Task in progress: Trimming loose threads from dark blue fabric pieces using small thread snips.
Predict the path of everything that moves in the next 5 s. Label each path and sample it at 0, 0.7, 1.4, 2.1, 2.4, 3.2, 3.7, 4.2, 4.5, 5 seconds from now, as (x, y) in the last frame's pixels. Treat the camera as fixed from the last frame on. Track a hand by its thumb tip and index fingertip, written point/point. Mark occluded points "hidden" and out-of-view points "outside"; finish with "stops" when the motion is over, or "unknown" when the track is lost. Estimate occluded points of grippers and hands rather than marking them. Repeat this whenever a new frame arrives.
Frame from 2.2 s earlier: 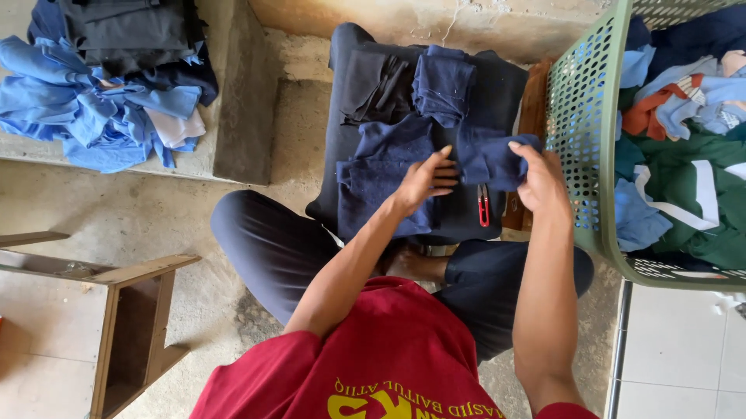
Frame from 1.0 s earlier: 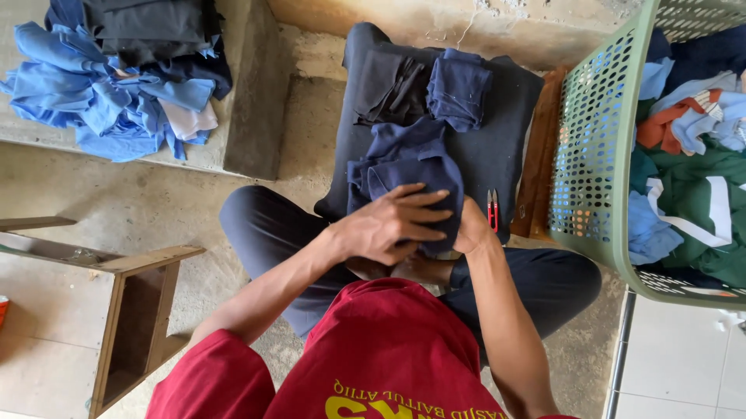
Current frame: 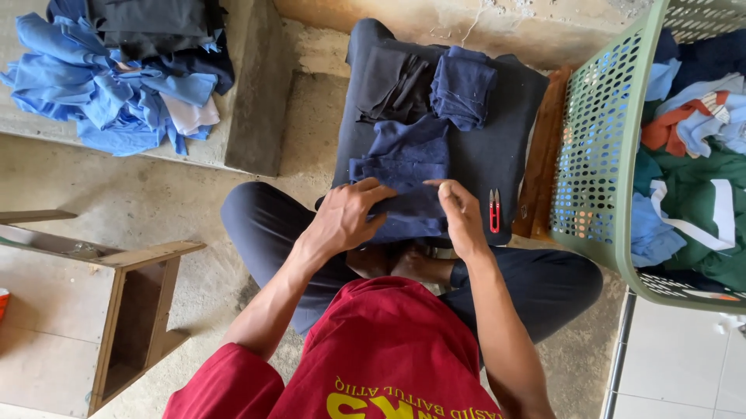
small dark blue fabric piece: (406, 209) (397, 237) (411, 225) (401, 194) (397, 205) (425, 190) (404, 184) (399, 187) (397, 185) (431, 192)
left hand: (386, 217)/(393, 199) (376, 254)/(383, 246) (408, 211)/(414, 205) (390, 177)/(372, 156) (401, 186)/(386, 182) (421, 172)/(425, 179) (394, 159)/(392, 164) (379, 170)/(373, 169) (404, 173)/(391, 164) (438, 207)/(432, 174)
right hand: (440, 182)/(424, 181) (398, 254)/(410, 231) (461, 212)/(446, 195) (419, 195)/(439, 188) (405, 187)/(423, 195) (439, 184)/(433, 179) (403, 213)/(420, 197) (414, 205)/(413, 213) (400, 211)/(397, 223) (398, 238)/(425, 195)

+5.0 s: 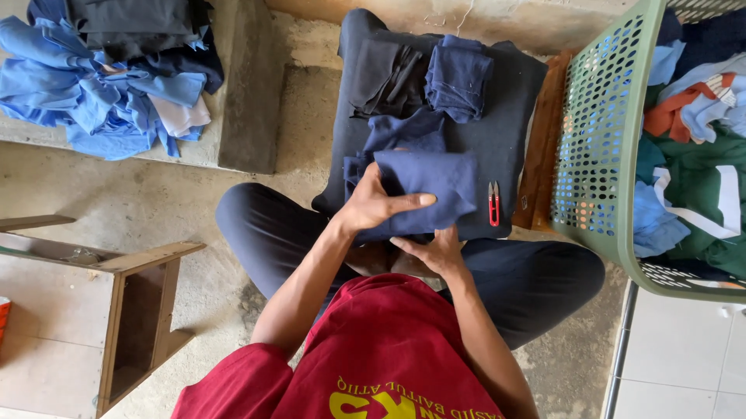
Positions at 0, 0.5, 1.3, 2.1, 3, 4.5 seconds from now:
small dark blue fabric piece: (425, 190) (410, 176) (407, 197) (404, 190) hidden hidden
bundle of large dark blue fabric pieces: (396, 148) (396, 148) (396, 148) (393, 167) (407, 202) (506, 97)
left hand: (433, 207)/(425, 172) (408, 165)/(404, 137) (398, 221)/(421, 198) (388, 167)/(361, 125) (397, 219)/(417, 202) (409, 229)/(412, 203)
right hand: (394, 237)/(421, 192) (408, 233)/(409, 243) (421, 202)/(419, 204) (432, 203)/(464, 206) (421, 212)/(409, 221) (512, 96)/(520, 106)

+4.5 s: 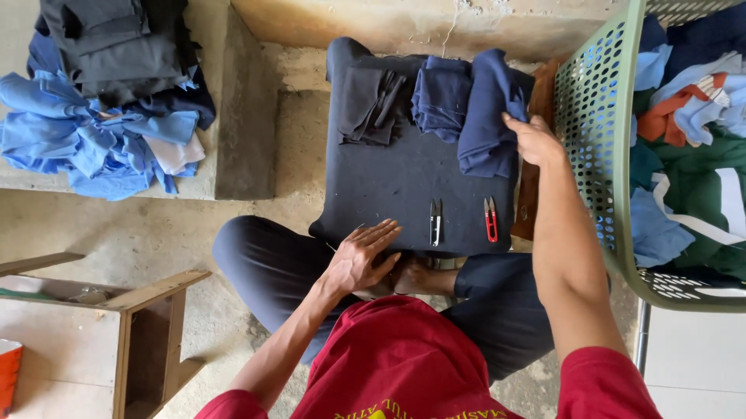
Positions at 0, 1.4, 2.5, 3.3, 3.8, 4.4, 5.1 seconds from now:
bundle of large dark blue fabric pieces: (492, 114) (514, 107) stops
triangular dark blue fabric piece: hidden hidden (644, 32) outside (527, 147) (461, 223) (463, 225)
left hand: (401, 258)/(402, 231) (418, 244)/(418, 217) (449, 226)/(444, 193) (489, 212)/(474, 173) (488, 201)/(477, 212) (465, 232)/(478, 211) (458, 237)/(473, 218)
right hand: (499, 110)/(510, 119) (648, 98)/(654, 96) (644, 22)/(643, 21) outside (556, 138)/(584, 121) (499, 253)/(519, 217) (495, 259)/(497, 260)

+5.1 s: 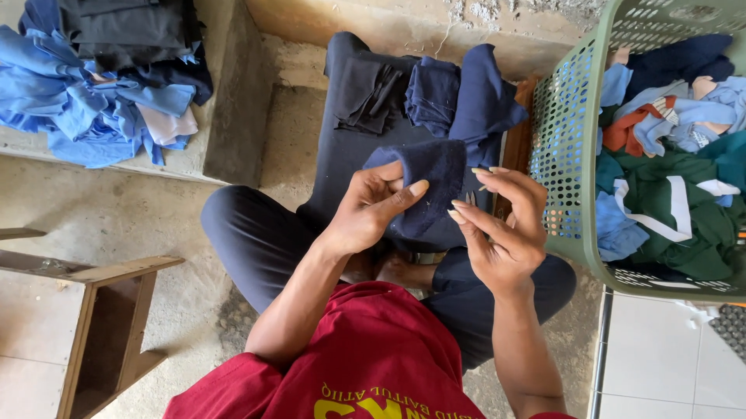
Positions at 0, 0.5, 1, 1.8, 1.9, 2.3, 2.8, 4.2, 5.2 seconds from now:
triangular dark blue fabric piece: (425, 180) (417, 176) (398, 139) (408, 187) (417, 198) (425, 204) (432, 212) (425, 244) (417, 237)
left hand: (420, 191)/(434, 175) (419, 181)/(429, 182) (391, 151)/(400, 142) (414, 171)/(413, 176) (415, 177)/(412, 197) (418, 213)/(430, 190) (424, 215)/(426, 213) (448, 245)/(449, 237) (441, 246)/(442, 237)
right hand: (450, 206)/(451, 203) (441, 205)/(440, 209) (383, 267)/(388, 267) (426, 209)/(423, 196) (431, 201)/(428, 187) (440, 194)/(439, 179) (457, 193)/(451, 191) (454, 244)/(459, 236) (432, 215)/(431, 212)

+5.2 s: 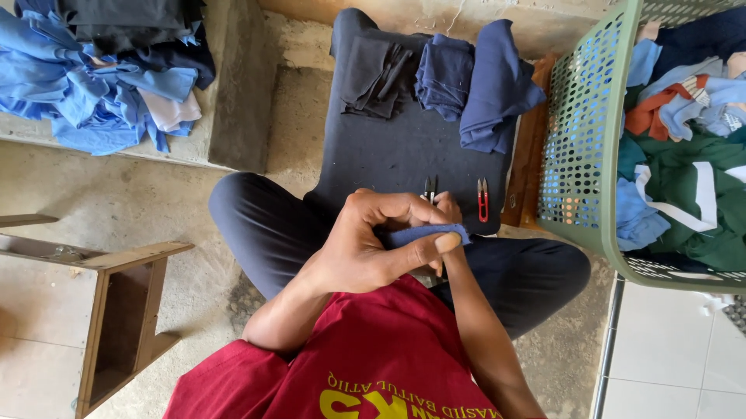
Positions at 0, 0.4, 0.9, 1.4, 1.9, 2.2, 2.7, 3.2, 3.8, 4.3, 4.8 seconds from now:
triangular dark blue fabric piece: (429, 234) (428, 227) (426, 221) (428, 229) (429, 247) (429, 251) (429, 250) (427, 252) (429, 254) stops
black and silver thread snips: (430, 192) (452, 183) (519, 249) (520, 247) (491, 255) (484, 256) (482, 254) (483, 255) stops
left hand: (454, 244)/(456, 235) (457, 236)/(457, 221) (459, 228)/(462, 210) (457, 236)/(464, 227) (455, 258)/(458, 255) (459, 259)/(460, 253) (460, 258)/(462, 251) (462, 259)/(464, 254) (464, 262)/(465, 256) stops
right hand: (441, 201)/(440, 198) (448, 182)/(459, 171) (461, 227)/(473, 212) (479, 225)/(482, 210) (494, 270)/(489, 234) (491, 271)/(487, 240) (488, 266)/(484, 241) (488, 264)/(484, 241) (493, 269)/(487, 242) (493, 264)/(484, 243) (492, 268)/(479, 245)

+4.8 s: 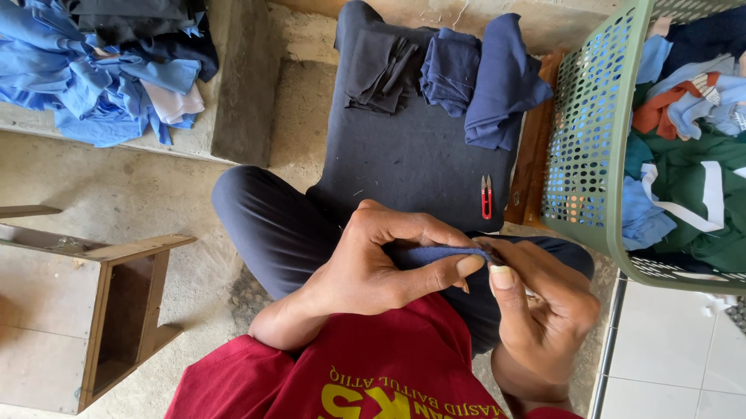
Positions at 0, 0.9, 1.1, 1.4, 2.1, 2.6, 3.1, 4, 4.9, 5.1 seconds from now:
triangular dark blue fabric piece: (438, 254) (440, 253) (439, 251) (439, 243) (435, 244) (432, 195) (443, 187) (432, 189) (437, 184) (435, 173)
black and silver thread snips: (493, 257) (492, 257) (508, 250) (508, 250) (513, 258) (542, 210) (577, 237) (542, 279) (540, 283) (523, 288)
left hand: (475, 264)/(477, 255) (476, 264)/(479, 254) (476, 260)/(476, 257) (471, 252)/(473, 249) (472, 256)/(471, 252) (464, 253)/(466, 234) (455, 184)/(474, 177) (464, 233)/(481, 193) (427, 181)/(423, 175) (412, 156)/(413, 146)
right hand: (498, 266)/(485, 243) (498, 262)/(483, 247) (519, 258)/(495, 241) (519, 266)/(497, 231) (478, 235)/(486, 245) (502, 188)/(500, 206) (533, 211)/(524, 224) (477, 269)/(502, 258) (486, 258)/(498, 263) (476, 271)/(488, 276)

